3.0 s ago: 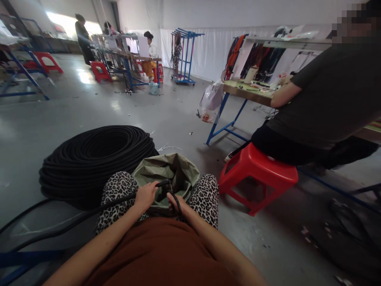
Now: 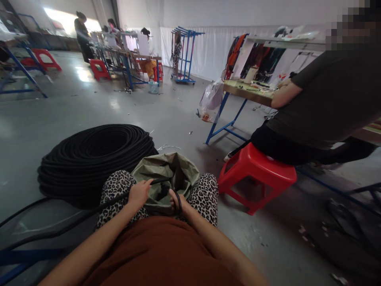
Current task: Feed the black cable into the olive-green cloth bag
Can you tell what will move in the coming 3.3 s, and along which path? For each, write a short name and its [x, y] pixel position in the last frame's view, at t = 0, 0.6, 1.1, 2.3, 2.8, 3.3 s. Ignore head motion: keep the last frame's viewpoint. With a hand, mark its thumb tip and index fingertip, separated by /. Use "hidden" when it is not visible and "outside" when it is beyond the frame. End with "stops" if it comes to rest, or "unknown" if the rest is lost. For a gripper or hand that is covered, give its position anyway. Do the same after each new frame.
right hand: [170, 190]/[170, 200] [167, 192]/[168, 201] [167, 191]/[168, 201] [168, 195]/[171, 205] [166, 197]/[170, 204] [169, 192]/[169, 202]

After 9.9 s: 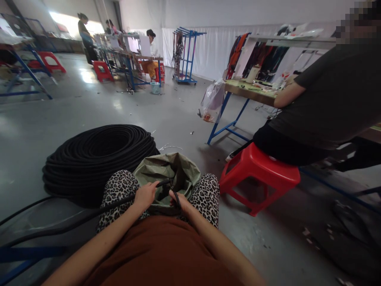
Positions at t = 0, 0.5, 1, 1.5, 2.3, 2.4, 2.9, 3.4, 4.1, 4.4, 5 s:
right hand: [168, 190]/[170, 199] [168, 191]/[171, 198] [169, 197]/[172, 201] [171, 199]/[172, 204] [169, 198]/[171, 205] [170, 199]/[172, 206] [171, 203]/[173, 206] [170, 200]/[173, 205] [168, 191]/[169, 201] stops

